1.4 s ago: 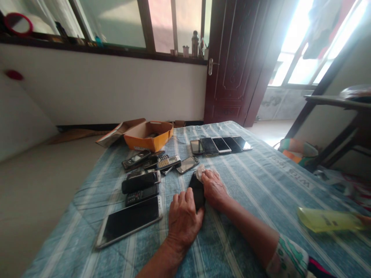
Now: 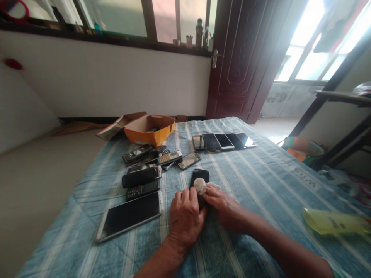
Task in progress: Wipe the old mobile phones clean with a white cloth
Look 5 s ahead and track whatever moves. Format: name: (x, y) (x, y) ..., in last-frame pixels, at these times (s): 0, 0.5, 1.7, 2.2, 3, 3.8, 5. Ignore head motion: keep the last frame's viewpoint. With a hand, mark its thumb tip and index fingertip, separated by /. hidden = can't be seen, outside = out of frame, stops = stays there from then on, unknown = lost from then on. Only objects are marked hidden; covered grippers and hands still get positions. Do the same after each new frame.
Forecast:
white cloth: (201, 186) (202, 172) (203, 175) (199, 173) (202, 179) (203, 181) (209, 179)
left hand: (201, 204)/(196, 196) (201, 203)/(193, 186) (206, 209)/(198, 190) (204, 211)/(206, 190) (198, 205)/(202, 171) (201, 205)/(204, 172) (201, 206)/(195, 180)
right hand: (212, 206)/(194, 198) (207, 182)/(199, 187) (209, 188)/(201, 188) (206, 186)/(201, 190) (204, 193)/(205, 196) (207, 195)/(206, 199) (215, 191)/(208, 195)

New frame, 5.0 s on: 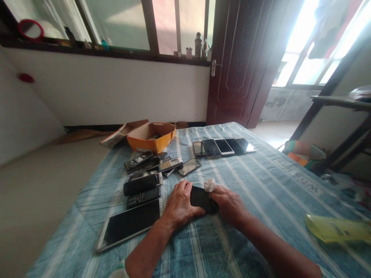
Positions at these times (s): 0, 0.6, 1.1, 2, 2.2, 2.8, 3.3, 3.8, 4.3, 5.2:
white cloth: (210, 185) (208, 184) (210, 194) (208, 181) (208, 182) (207, 181) (210, 191) (202, 176) (205, 174) (191, 179)
left hand: (203, 213)/(196, 186) (203, 210)/(194, 190) (203, 209)/(194, 191) (202, 207)/(192, 191) (202, 206)/(192, 191) (202, 205)/(192, 190) (199, 206)/(193, 191) (194, 207)/(190, 189) (195, 206)/(191, 185) (197, 205)/(191, 187)
right hand: (216, 197)/(209, 201) (213, 196)/(208, 199) (212, 208)/(207, 205) (211, 193)/(208, 194) (212, 195)/(208, 193) (212, 193)/(208, 193) (214, 206)/(208, 201) (207, 189)/(203, 191) (208, 183)/(200, 181) (196, 191)/(193, 192)

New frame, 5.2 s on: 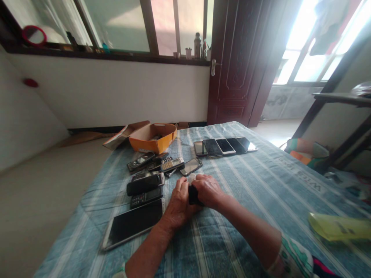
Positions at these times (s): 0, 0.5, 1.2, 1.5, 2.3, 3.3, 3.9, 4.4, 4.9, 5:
black smartphone: (196, 195) (199, 195) (195, 195) (199, 196) (199, 195) (204, 195) (201, 194) (198, 187) stops
white cloth: (192, 178) (199, 179) (189, 180) (199, 179) (200, 193) (201, 190) (199, 188) (192, 181) (200, 169) (199, 170)
left hand: (199, 204)/(193, 186) (198, 206)/(193, 186) (197, 203)/(194, 190) (201, 209)/(196, 188) (198, 204)/(197, 193) (192, 207)/(198, 192) (196, 203)/(197, 190) (193, 194)/(196, 189) (189, 187)/(191, 187) (188, 187)/(191, 187)
right hand: (198, 191)/(195, 191) (204, 187)/(200, 190) (193, 194)/(189, 197) (205, 191)/(197, 190) (207, 207)/(195, 198) (203, 204)/(192, 197) (203, 204)/(193, 197) (197, 195)/(191, 197) (207, 177)/(201, 180) (203, 177)/(198, 181)

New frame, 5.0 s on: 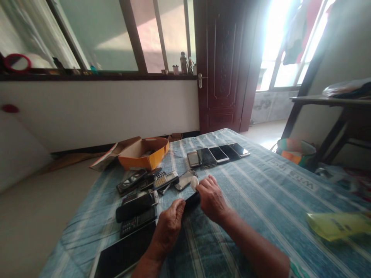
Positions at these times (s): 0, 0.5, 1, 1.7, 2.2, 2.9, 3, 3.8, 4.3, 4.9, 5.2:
white cloth: (195, 183) (190, 184) (182, 189) (195, 178) (192, 180) (193, 180) (193, 179) (194, 180) (193, 181) (185, 186) (194, 180)
right hand: (199, 191)/(195, 195) (197, 190)/(193, 195) (187, 197)/(186, 202) (203, 183)/(196, 186) (197, 186)/(193, 191) (198, 185)/(194, 188) (198, 185)/(194, 189) (199, 186)/(194, 190) (198, 185)/(194, 190) (189, 194)/(188, 199) (199, 185)/(195, 189)

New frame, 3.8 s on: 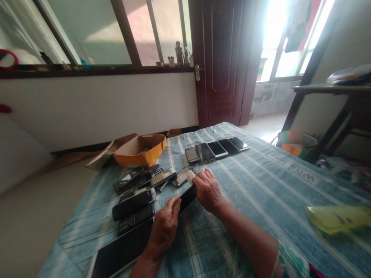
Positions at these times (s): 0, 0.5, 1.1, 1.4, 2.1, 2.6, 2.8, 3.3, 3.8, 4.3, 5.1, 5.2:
black smartphone: (188, 198) (188, 198) (187, 197) (189, 197) (196, 189) (190, 194) (188, 196) (183, 200) (181, 199) (182, 196) (182, 197) (180, 200)
white cloth: (191, 177) (190, 178) (182, 184) (191, 177) (188, 179) (191, 178) (189, 180) (181, 185) (173, 186) (179, 182) (174, 183) (170, 184)
left hand: (180, 202)/(183, 202) (180, 201)/(183, 201) (181, 202)/(183, 202) (181, 203)/(183, 202) (186, 206)/(185, 198) (187, 203)/(187, 202) (185, 204)/(186, 205) (182, 204)/(182, 210) (180, 202)/(182, 209) (183, 200)/(182, 203) stops
right hand: (196, 183)/(191, 187) (195, 182)/(192, 187) (186, 192)/(185, 196) (196, 182)/(192, 186) (194, 184)/(191, 190) (196, 181)/(193, 186) (194, 183)/(190, 189) (191, 188)/(186, 194) (185, 192)/(178, 199) (193, 185)/(185, 189) (188, 188)/(179, 191) (185, 192)/(176, 198)

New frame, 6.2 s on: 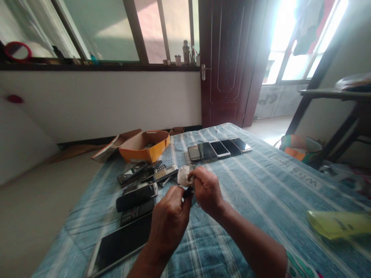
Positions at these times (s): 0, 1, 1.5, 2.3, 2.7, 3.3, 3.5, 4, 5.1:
right hand: (197, 179)/(189, 184) (199, 175)/(193, 176) (194, 177)/(184, 175) (192, 170)/(190, 179) (188, 178)/(187, 189) (191, 174)/(192, 187) (184, 184)/(184, 195) (187, 178)/(187, 190) (192, 173)/(191, 183)

